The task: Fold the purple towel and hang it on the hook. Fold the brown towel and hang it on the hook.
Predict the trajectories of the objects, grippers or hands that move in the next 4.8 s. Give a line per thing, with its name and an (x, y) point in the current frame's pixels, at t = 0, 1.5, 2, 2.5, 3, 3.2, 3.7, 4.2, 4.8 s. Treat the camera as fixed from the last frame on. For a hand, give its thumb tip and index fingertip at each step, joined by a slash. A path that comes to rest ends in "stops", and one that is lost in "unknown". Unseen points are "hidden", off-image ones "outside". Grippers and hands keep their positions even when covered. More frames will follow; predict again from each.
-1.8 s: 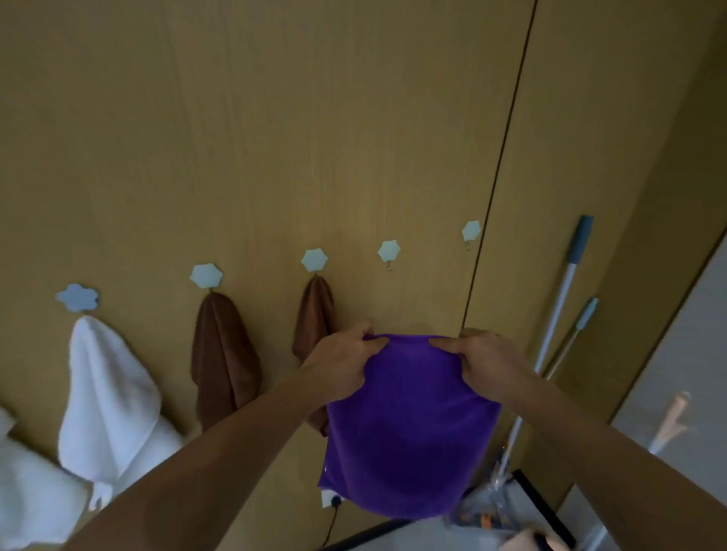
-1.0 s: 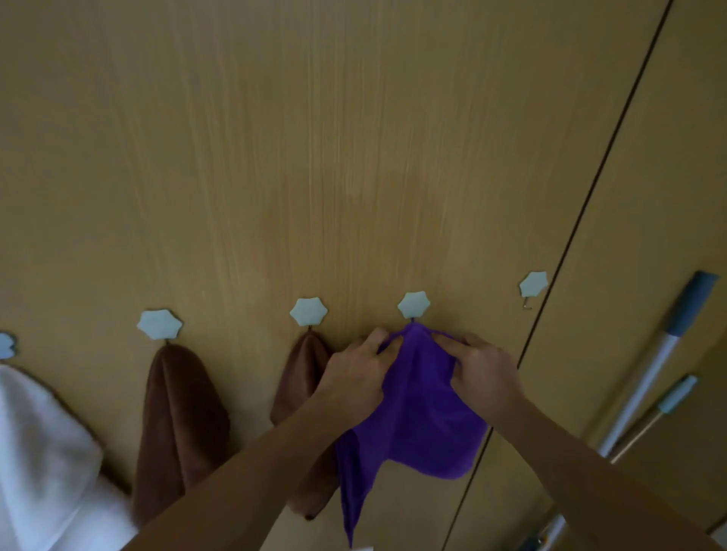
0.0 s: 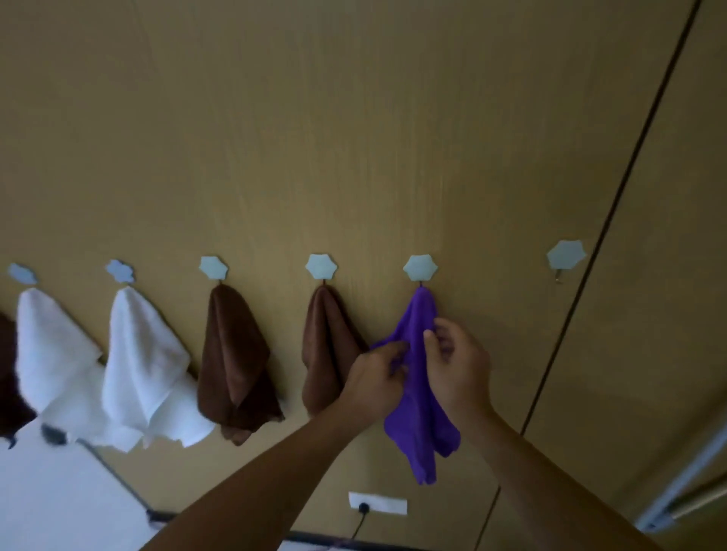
right hand: (429, 332)/(432, 322) outside unknown

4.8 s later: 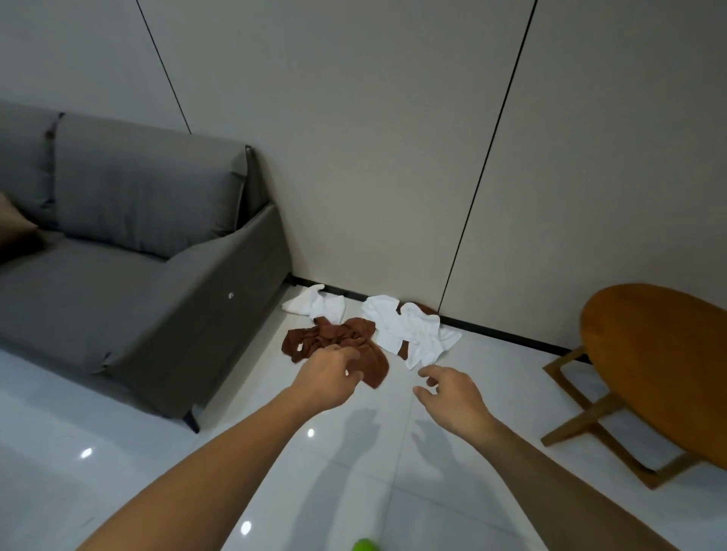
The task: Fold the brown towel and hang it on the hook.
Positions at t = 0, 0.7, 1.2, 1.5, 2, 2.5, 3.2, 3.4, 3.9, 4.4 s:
brown towel: (370, 361) (370, 361) (370, 361) (370, 361) (361, 361) (358, 357) (380, 282) (398, 245) (457, 198) (533, 237)
left hand: (362, 373)/(359, 355) (346, 305)/(340, 304) (339, 313)/(335, 315) (329, 342)/(327, 342) (330, 372)/(329, 372) (338, 367)/(337, 368) (379, 266)/(376, 271) (392, 224)/(394, 226) (446, 133)/(450, 138) (568, 209)/(600, 181)
right hand: (414, 387)/(420, 370) (402, 302)/(405, 303) (384, 319)/(386, 322) (370, 355)/(372, 358) (370, 382)/(371, 377) (375, 367)/(374, 368) (374, 267)/(375, 262) (401, 231)/(402, 225) (505, 195)/(506, 196) (601, 179)/(594, 160)

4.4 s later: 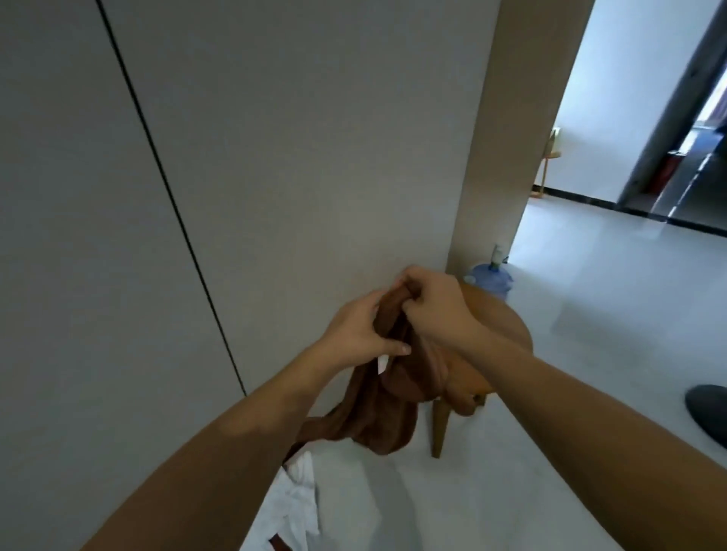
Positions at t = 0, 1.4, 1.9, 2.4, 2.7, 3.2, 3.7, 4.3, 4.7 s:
brown towel: (392, 386) (636, 255) (548, 211) (505, 211) (492, 211) (452, 212) (435, 179) (487, 266) (507, 303)
left hand: (411, 347)/(397, 297) (625, 188)/(629, 193) (523, 149)/(516, 155) (461, 167)/(463, 166) (456, 169)/(455, 169) (397, 156)/(398, 157) (399, 124)/(402, 127) (474, 278)/(480, 274) (476, 314)/(477, 312)
right hand: (412, 304)/(395, 292) (627, 220)/(630, 224) (593, 197)/(596, 201) (538, 171)/(536, 171) (522, 145)/(516, 150) (469, 124)/(468, 125) (472, 108)/(471, 110) (516, 246)/(521, 244) (524, 272)/(528, 269)

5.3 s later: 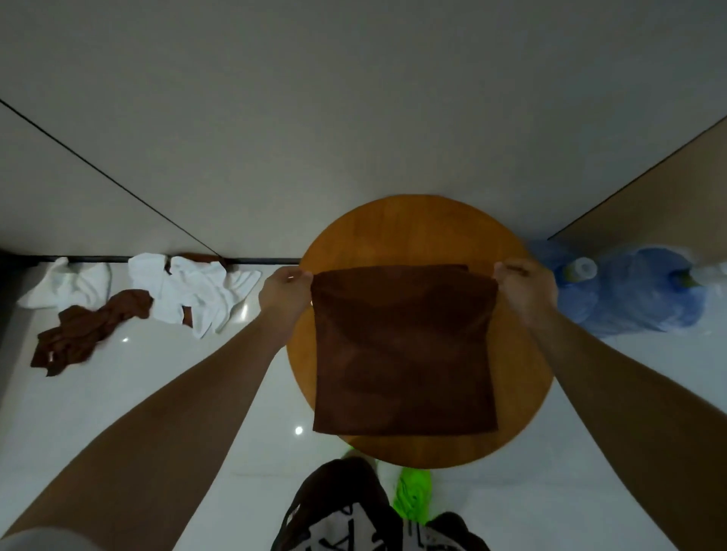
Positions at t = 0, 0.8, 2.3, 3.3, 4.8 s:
brown towel: (404, 350) (403, 344) outside hidden hidden
left hand: (310, 273)/(310, 271) (320, 421)/(318, 432) unknown
right hand: (498, 260)/(498, 262) (483, 410)/(493, 425) outside unknown

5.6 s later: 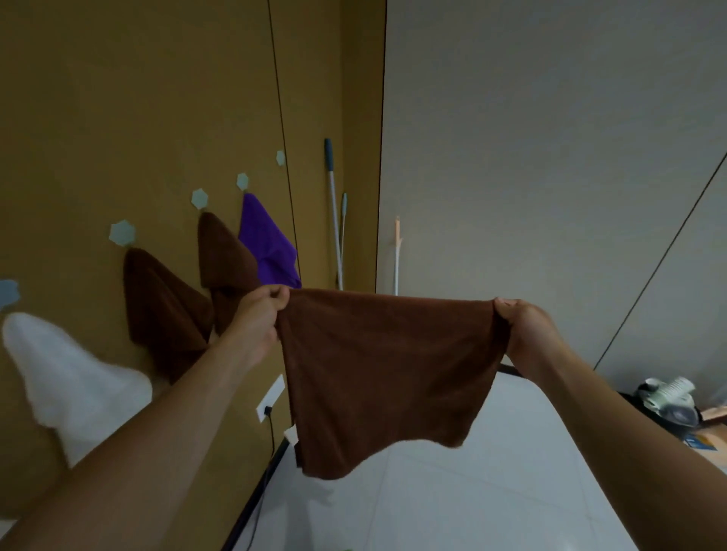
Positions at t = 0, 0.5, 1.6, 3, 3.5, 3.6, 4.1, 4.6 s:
brown towel: (386, 375) (377, 291) (307, 257) (273, 257) (255, 250) (250, 249) (264, 261) (264, 261)
left hand: (287, 292)/(295, 291) (310, 225)/(320, 228) (295, 195)/(310, 192) (294, 193)/(287, 194) (315, 211)/(310, 211) (318, 216)/(310, 217) (323, 234)/(307, 233) (365, 326)/(343, 336)
right hand: (495, 303)/(482, 309) (437, 227)/(430, 229) (342, 179)/(335, 182) (302, 184)/(294, 188) (320, 216)/(307, 212) (322, 222)/(309, 219) (328, 234)/(310, 231) (352, 309)/(322, 313)

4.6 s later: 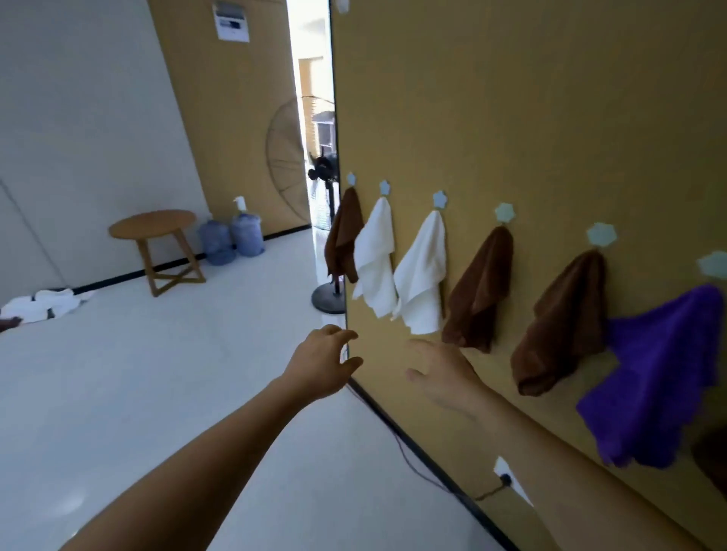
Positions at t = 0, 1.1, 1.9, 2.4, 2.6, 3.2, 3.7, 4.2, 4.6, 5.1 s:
left hand: (362, 356)/(356, 331) (65, 320)/(53, 312) (32, 279)/(25, 277) (11, 258)/(5, 257) (18, 251)/(13, 250) (9, 232)/(3, 233) outside outside outside outside
right hand: (406, 370)/(409, 340) (123, 304)/(124, 292) (70, 266)/(71, 260) (46, 248)/(48, 244) (48, 243)/(50, 240) (38, 225)/(39, 224) (3, 220)/(6, 220) outside outside outside

